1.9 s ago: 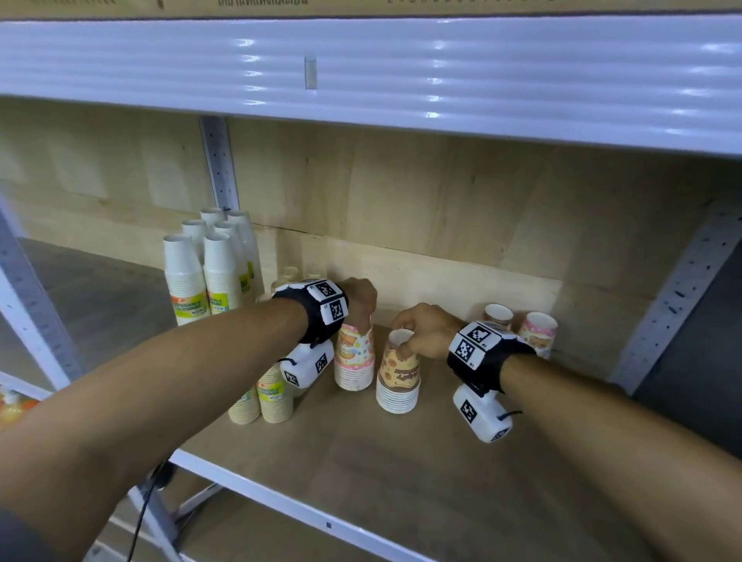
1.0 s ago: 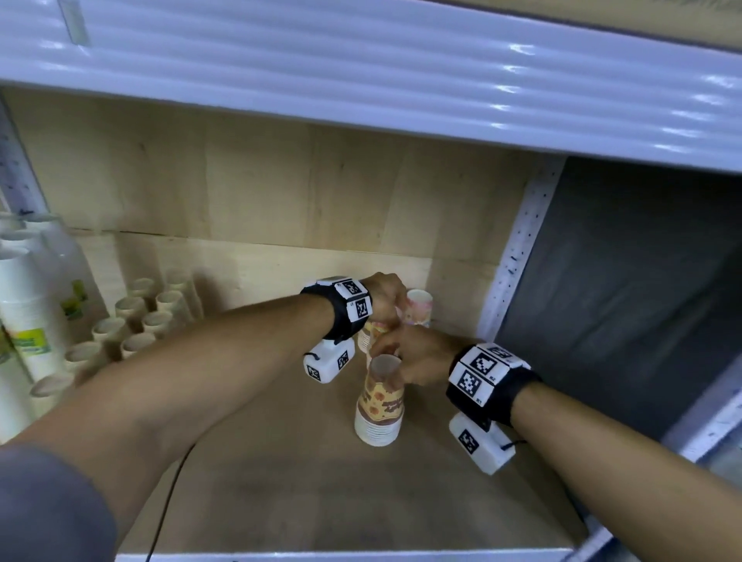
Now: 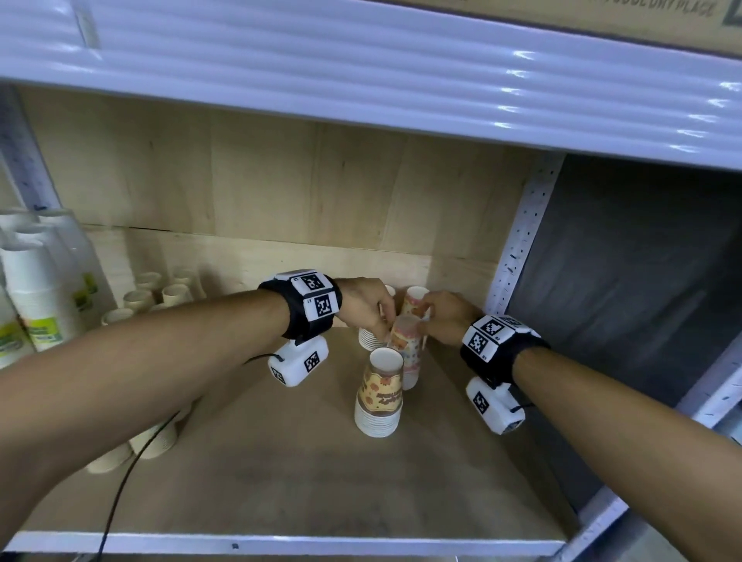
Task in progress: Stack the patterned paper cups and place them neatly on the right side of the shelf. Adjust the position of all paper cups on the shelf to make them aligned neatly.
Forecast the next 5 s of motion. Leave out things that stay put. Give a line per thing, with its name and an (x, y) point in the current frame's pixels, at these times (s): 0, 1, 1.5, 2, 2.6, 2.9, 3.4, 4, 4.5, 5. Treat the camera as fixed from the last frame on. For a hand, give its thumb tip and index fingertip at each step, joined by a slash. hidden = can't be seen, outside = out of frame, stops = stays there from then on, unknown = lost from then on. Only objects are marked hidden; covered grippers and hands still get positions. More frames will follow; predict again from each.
pink patterned cup stack: (406, 351) (425, 358) (432, 339) (430, 334) (428, 336) (411, 348) stops
brown patterned cup stack: (380, 393) (378, 379) (383, 343) (386, 341) (386, 340) (358, 342) stops
tan paper cup pack: (109, 458) (109, 458) (109, 458) (109, 458) (109, 458) (109, 458) (109, 458) (109, 458) (35, 459) (70, 460)
tan paper cup pack: (154, 439) (154, 439) (154, 439) (154, 439) (154, 439) (154, 439) (154, 439) (154, 439) (106, 435) (142, 435)
left hand: (393, 336)/(394, 322) (396, 353)/(400, 332) (393, 324)/(395, 310) (397, 324)/(397, 311) (391, 325)/(398, 308) (371, 304)/(375, 284) (254, 294)/(255, 273) (78, 361)/(84, 340) (78, 386)/(89, 367) (112, 378)/(127, 361)
right hand: (409, 328)/(416, 316) (414, 326)/(416, 322) (424, 327)/(419, 298) (421, 329)/(416, 304) (425, 331)/(416, 309) (408, 299)/(403, 281) (278, 289)/(272, 267) (111, 364)/(116, 346) (114, 387)/(120, 375) (158, 372)/(153, 364)

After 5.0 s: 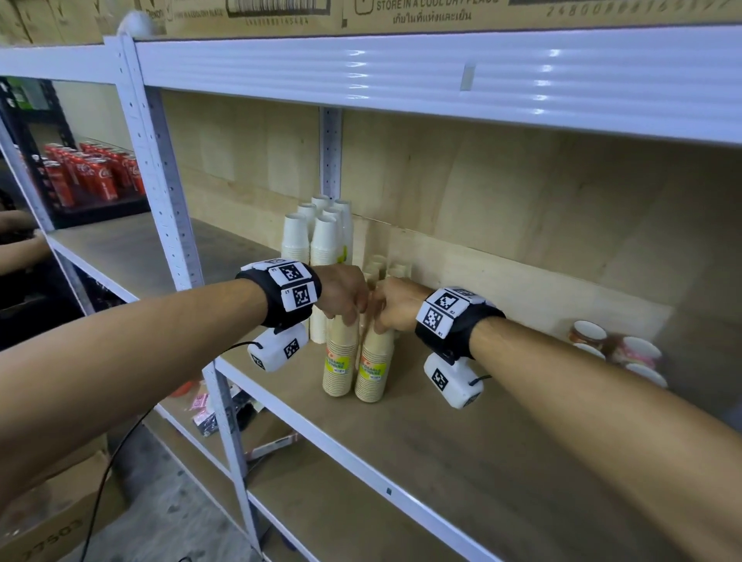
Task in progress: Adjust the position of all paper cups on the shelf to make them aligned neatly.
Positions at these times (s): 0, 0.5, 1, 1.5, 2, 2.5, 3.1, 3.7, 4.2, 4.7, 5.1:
tan paper cup pack: (339, 356) (422, 334) (464, 306) (471, 311) stops
tan paper cup pack: (373, 362) (468, 346) (502, 310) (496, 299) (492, 293) (482, 289) (482, 289) (482, 289) (482, 289) hidden hidden
tan paper cup pack: (345, 333) (345, 333) (345, 333) (345, 333) (345, 333) (345, 333) (345, 333) (339, 331) (344, 336) (401, 320) (431, 297)
tan paper cup pack: hidden (370, 340) (370, 340) (370, 340) (370, 340) (370, 340) (370, 340) (367, 339) (375, 344) (431, 336) (473, 331)
left hand: (351, 320)/(360, 312) (434, 300)/(443, 291) (476, 281)/(481, 273) (484, 286)/(490, 281) (484, 279)/(486, 274) (442, 250)/(445, 240) (364, 275)/(360, 272) (350, 300)/(353, 292) (356, 305)/(364, 297) (416, 289)/(424, 277) (445, 274)/(454, 264)
right hand: (378, 327)/(375, 320) (474, 316)/(468, 307) (512, 299)/(508, 289) (506, 292)/(502, 287) (502, 285)/(501, 278) (458, 268)/(457, 256) (367, 297)/(370, 291) (363, 303)/(369, 298) (371, 310)/(374, 308) (430, 303)/(436, 292) (478, 304)/(482, 298)

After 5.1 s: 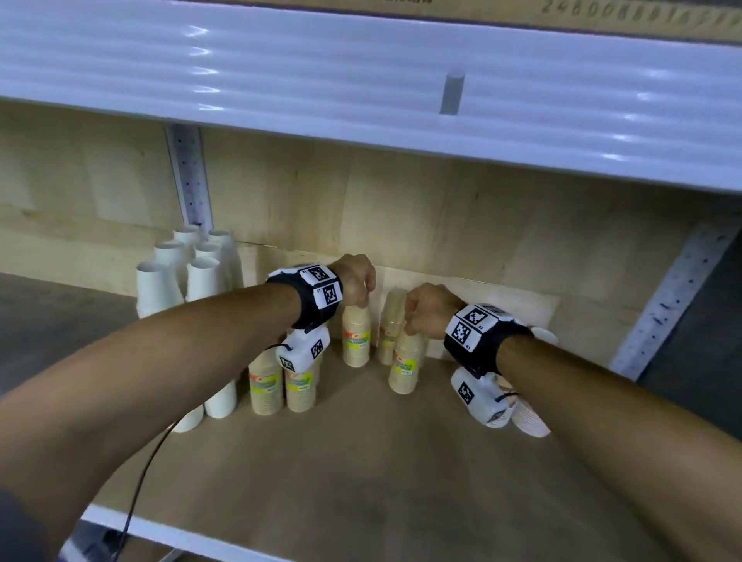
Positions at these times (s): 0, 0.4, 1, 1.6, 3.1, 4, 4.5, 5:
tan paper cup pack: (356, 334) (367, 322) (366, 324) (365, 324) hidden hidden hidden hidden
tan paper cup pack: (265, 381) (265, 381) (265, 381) (265, 381) (268, 376) (340, 353) (360, 342) (361, 343)
tan paper cup pack: (300, 384) (300, 384) (300, 384) (300, 384) (298, 376) (370, 357) (388, 348) (388, 350)
left hand: (364, 302)/(370, 289) (373, 297)/(379, 286) (374, 299)/(378, 292) (383, 285)/(381, 272) (269, 339)/(271, 332) (350, 315)/(353, 306) (365, 307)/(370, 301) (369, 308)/(374, 300)
right hand: (407, 332)/(408, 322) (425, 326)/(424, 319) (425, 327)/(415, 318) (421, 305)/(410, 289) (295, 341)/(289, 336) (361, 327)/(367, 314) (383, 321)/(386, 316) (385, 318)/(386, 316)

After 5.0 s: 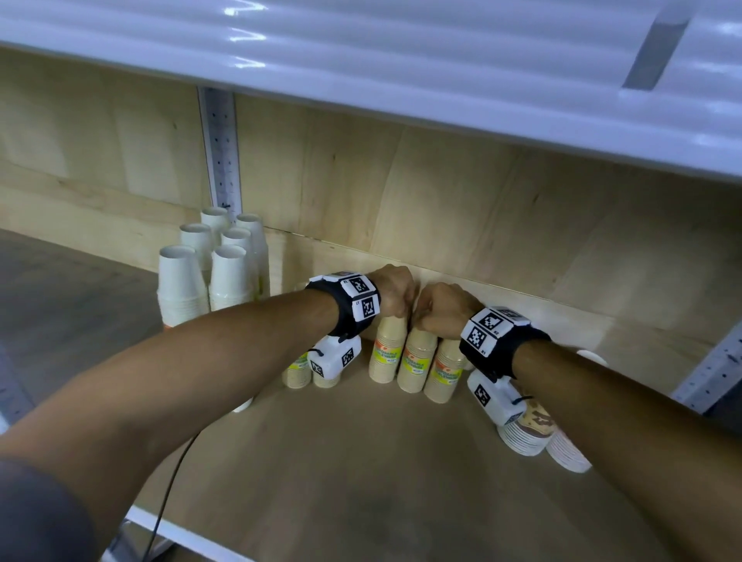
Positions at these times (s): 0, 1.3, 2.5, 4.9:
tan paper cup pack: (387, 349) (377, 368) hidden hidden
tan paper cup pack: (416, 359) hidden (420, 378) hidden
tan paper cup pack: (298, 370) (295, 355) (358, 372) (376, 378)
tan paper cup pack: (326, 377) (326, 358) (392, 384) (405, 393)
left hand: (400, 312)/(405, 304) (305, 310)/(300, 313) (370, 328)/(375, 319) unknown
right hand: (417, 325)/(418, 323) (323, 317)/(327, 313) (393, 349)/(393, 334) (332, 310)/(330, 297)

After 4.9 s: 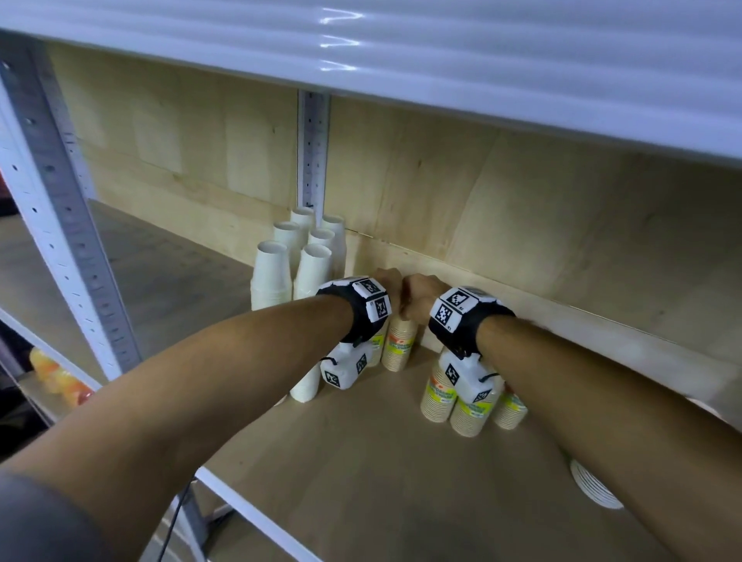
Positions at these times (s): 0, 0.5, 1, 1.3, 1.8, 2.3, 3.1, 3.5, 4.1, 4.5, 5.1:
tan paper cup pack: hidden (372, 350) (373, 391) (408, 410) (465, 423) (470, 423) stops
tan paper cup pack: (399, 343) (401, 352) (409, 397) (456, 423) (520, 429) (514, 417) stops
tall white cup pack: (271, 280) (271, 280) (271, 280) (271, 280) (271, 280) (271, 280) (271, 280) (271, 280) (264, 338) (274, 336) (372, 303)
tall white cup pack: (312, 275) (312, 275) (312, 275) (312, 275) (312, 275) (312, 275) (312, 275) (312, 275) (300, 339) (311, 335) (405, 308)
right hand: (402, 316)/(401, 303) (404, 327)/(408, 313) (413, 363)/(422, 348) (464, 393)/(473, 374) (535, 405)/(542, 393) (528, 390)/(535, 379) (484, 301)/(490, 293) (352, 252)/(367, 224) (295, 265)/(303, 245) (316, 266)/(320, 250) (412, 255)/(415, 236)

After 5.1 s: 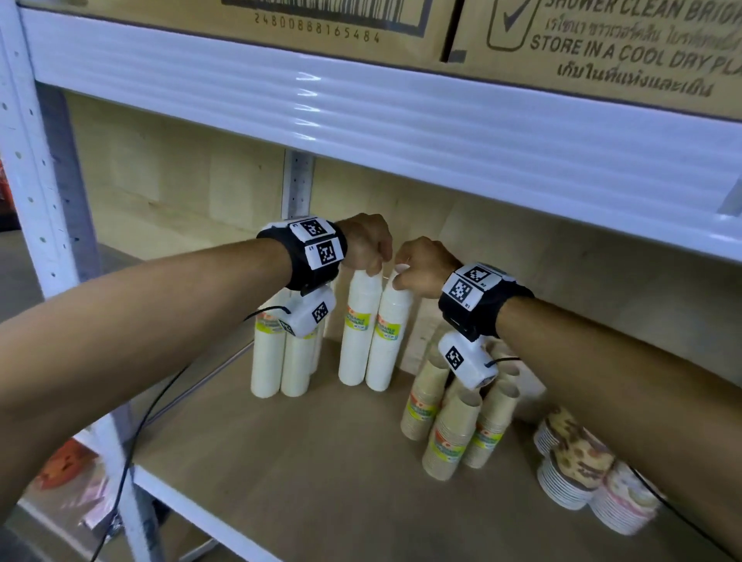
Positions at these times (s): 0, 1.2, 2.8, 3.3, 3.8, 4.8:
tall white cup pack: (358, 327) (377, 311) (362, 332) (362, 332) hidden hidden
tall white cup pack: (388, 331) (401, 321) (380, 365) (380, 365) hidden hidden
tall white cup pack: (268, 344) (268, 344) (272, 328) (335, 325) (365, 326) (367, 322)
tall white cup pack: (298, 356) (298, 356) (313, 333) (371, 336) (396, 339) (399, 335)
left hand: (374, 267)/(388, 257) (397, 247)/(404, 238) (291, 264)/(296, 260) (354, 269)/(366, 261) (380, 272)/(395, 266) (383, 254)/(393, 245)
right hand: (396, 283)/(397, 266) (410, 263)/(411, 243) (304, 274)/(321, 267) (364, 273)/(383, 271) (393, 281)/(410, 276) (391, 255)/(408, 258)

